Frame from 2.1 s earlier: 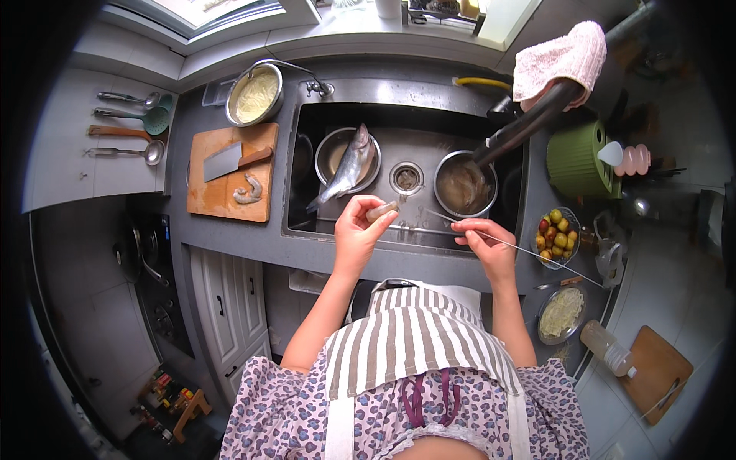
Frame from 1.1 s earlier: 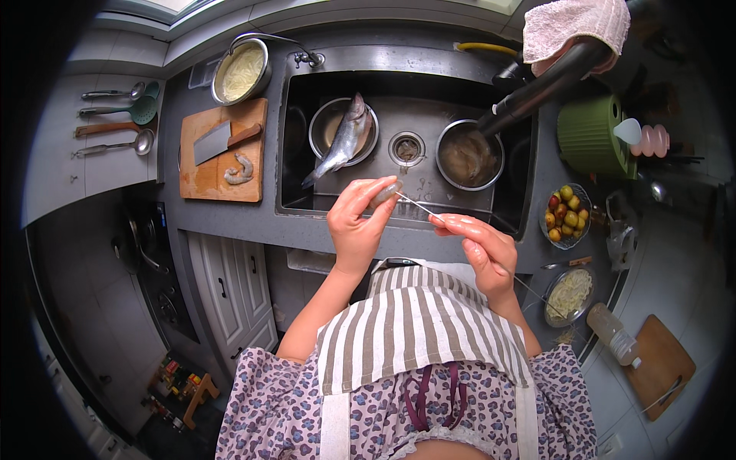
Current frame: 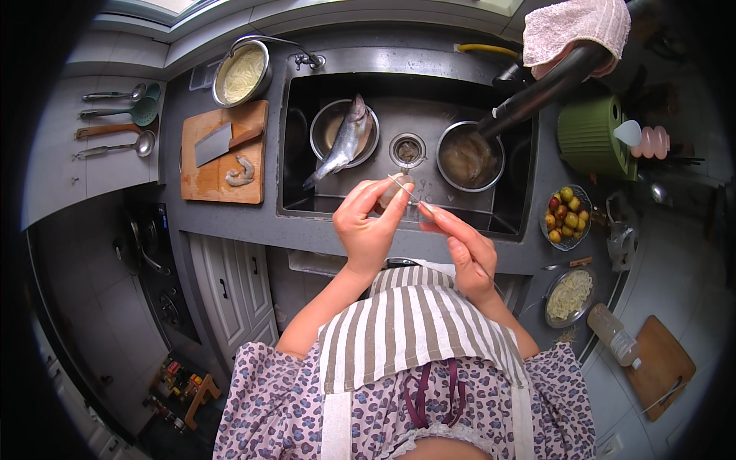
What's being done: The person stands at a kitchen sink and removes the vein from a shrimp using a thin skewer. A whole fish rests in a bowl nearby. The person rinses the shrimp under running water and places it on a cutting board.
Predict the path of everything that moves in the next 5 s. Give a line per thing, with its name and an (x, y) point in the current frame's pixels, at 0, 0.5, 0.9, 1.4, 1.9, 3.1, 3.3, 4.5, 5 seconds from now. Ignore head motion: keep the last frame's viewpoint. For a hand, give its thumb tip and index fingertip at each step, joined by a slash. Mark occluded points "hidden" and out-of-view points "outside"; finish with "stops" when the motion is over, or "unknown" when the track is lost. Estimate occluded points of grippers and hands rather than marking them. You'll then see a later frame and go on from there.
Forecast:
raw grey shrimp: (394, 189) (405, 191) (408, 197) (404, 199) (400, 204) (402, 198) (380, 183) (380, 189) (400, 203)
thin metal skewer: (460, 239) (460, 233) (456, 222) (463, 216) (458, 218) (470, 195) (464, 209) (487, 212) (473, 204)
left hand: (407, 192)/(398, 181) (414, 191)/(410, 177) (415, 197)/(412, 185) (411, 202)/(410, 186) (409, 207)/(408, 191) (386, 187)/(403, 189) (352, 176)/(389, 177) (372, 187)/(387, 186) (395, 192)/(411, 194)
right hand: (451, 238)/(436, 215) (455, 227)/(441, 200) (453, 225)/(440, 200) (434, 198)/(425, 188) (414, 206)/(416, 193) (435, 175)/(430, 172) (434, 185)/(429, 170) (431, 187)/(423, 171) (417, 187)/(411, 183)

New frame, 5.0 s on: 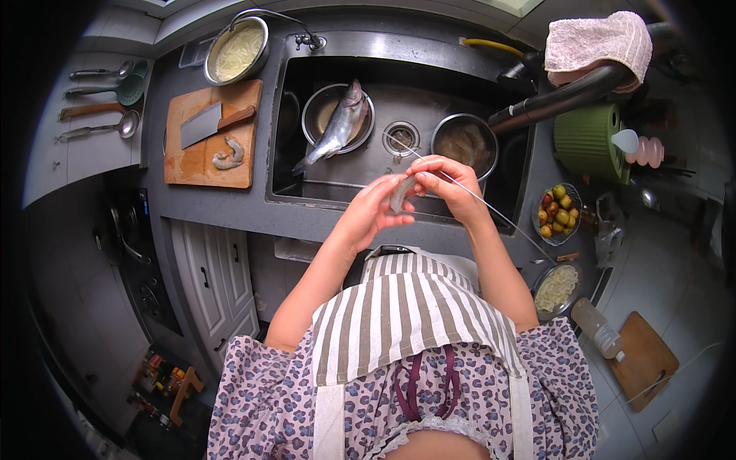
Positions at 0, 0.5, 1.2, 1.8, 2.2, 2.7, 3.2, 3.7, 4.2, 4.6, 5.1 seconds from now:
raw grey shrimp: (401, 192) (397, 175) (394, 169) (395, 170) (395, 171) (394, 170) (391, 171) (393, 167) (397, 167) (405, 171) (407, 173)
thin metal skewer: (476, 197) (485, 195) (478, 242) (479, 243) (478, 242) (479, 243) (477, 243) (473, 241) (470, 237) (471, 231) (478, 222)
left hand: (397, 181)/(412, 183) (405, 185)/(398, 165) (397, 177)/(391, 157) (398, 179)/(393, 156) (400, 178)/(393, 157) (398, 177)/(393, 156) (397, 176)/(392, 154) (399, 175)/(388, 159) (407, 175)/(395, 158) (415, 177)/(403, 160) (416, 183)/(408, 156)
right hand: (421, 176)/(414, 172) (472, 167)/(440, 151) (449, 229)/(439, 216) (449, 229)/(439, 217) (448, 228)/(438, 216) (450, 230)/(439, 217) (448, 228)/(436, 217) (446, 228)/(436, 217) (448, 226)/(436, 214) (451, 219)/(439, 207) (460, 210)/(447, 196)

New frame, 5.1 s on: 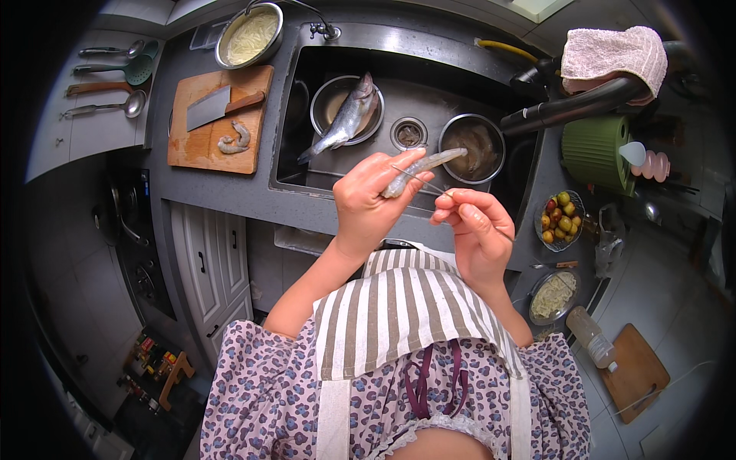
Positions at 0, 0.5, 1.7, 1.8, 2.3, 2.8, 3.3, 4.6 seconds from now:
thin metal skewer: (485, 221) (494, 238) (480, 231) (478, 229) (487, 204) (484, 201) (492, 230) (481, 214)
left hand: (426, 178)/(420, 150) (425, 177)/(416, 147) (426, 174)/(416, 148) (428, 175)/(419, 148) (430, 181)/(422, 154) (420, 174)/(413, 150) (413, 169)/(410, 144) (426, 175)/(422, 156)
right hand: (468, 208)/(456, 194) (475, 225)/(462, 216) (463, 217)/(451, 206) (460, 213)/(448, 200) (479, 191)/(470, 171) (486, 200)/(461, 172) (467, 218)/(450, 202) (467, 205)/(447, 186)

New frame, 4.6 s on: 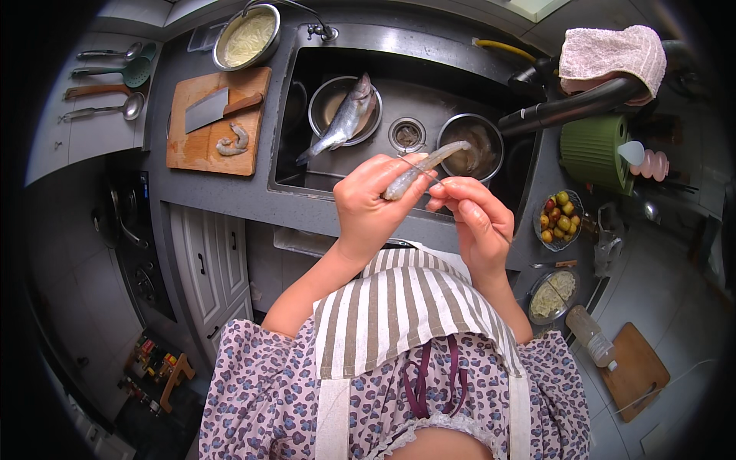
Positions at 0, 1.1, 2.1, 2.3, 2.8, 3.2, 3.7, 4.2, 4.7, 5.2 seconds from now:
raw grey shrimp: (420, 169) (408, 185) (403, 165) (390, 156) (387, 156) (386, 159) (387, 158) (387, 158) (389, 159) (396, 160)
thin metal skewer: (480, 215) (480, 211) (492, 168) (489, 182) (482, 224) (481, 225) (480, 226) (480, 227) (479, 228) (475, 223)
left hand: (425, 177)/(420, 158) (418, 184)/(418, 165) (408, 172)/(405, 151) (403, 161)/(404, 137) (400, 160)/(400, 142) (397, 161)/(396, 143) (397, 160)/(395, 144) (395, 162)/(393, 145) (397, 161)/(394, 145) (405, 165)/(400, 150)
right hand: (465, 206)/(445, 188) (434, 185)/(430, 165) (470, 154)/(460, 163) (485, 175)/(453, 153) (459, 210)/(432, 189) (456, 207)/(429, 186) stops

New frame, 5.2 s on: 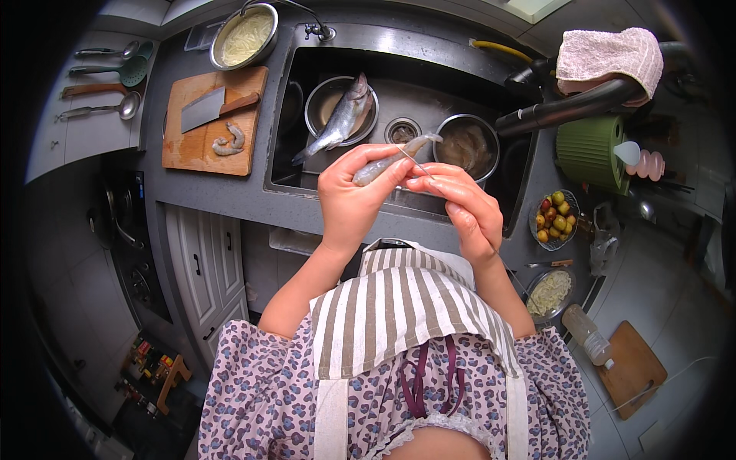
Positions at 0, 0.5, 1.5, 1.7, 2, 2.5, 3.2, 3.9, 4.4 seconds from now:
thin metal skewer: (473, 222) (479, 226) (477, 229) (477, 229) (479, 227) (481, 227) (479, 225) (475, 209) (485, 186)
right hand: (453, 207)/(426, 183) (461, 218)/(433, 196) (457, 215)/(428, 190) (459, 217)/(430, 193) (463, 221)/(430, 196) (464, 221)/(431, 195) (462, 220)/(430, 196) (460, 199)/(434, 177) (453, 176)/(446, 147)

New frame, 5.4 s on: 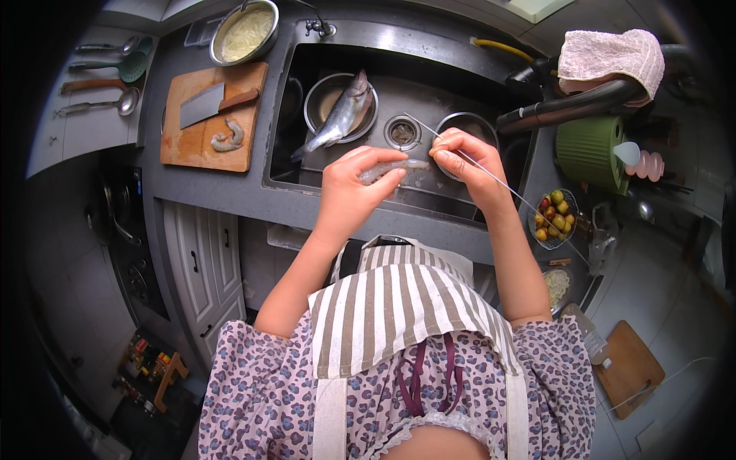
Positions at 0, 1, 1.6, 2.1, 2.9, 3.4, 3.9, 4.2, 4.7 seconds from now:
thin metal skewer: (503, 184) (480, 229) (480, 229) (478, 229) (483, 217) (500, 200) (500, 225) (493, 231) (490, 230)
left hand: (398, 172)/(400, 161) (390, 165)/(396, 146) (388, 165)/(394, 146) (391, 165)/(395, 148) (404, 169)/(409, 154) (407, 174)/(408, 159) (405, 170)/(406, 147) stops
right hand: (438, 159)/(433, 158) (456, 203)/(439, 221) (453, 197)/(439, 216) (448, 199)/(434, 213) (470, 195)/(436, 218) (489, 182)/(454, 186) (474, 202)/(449, 201) (472, 216)/(447, 216) (468, 217)/(446, 216)

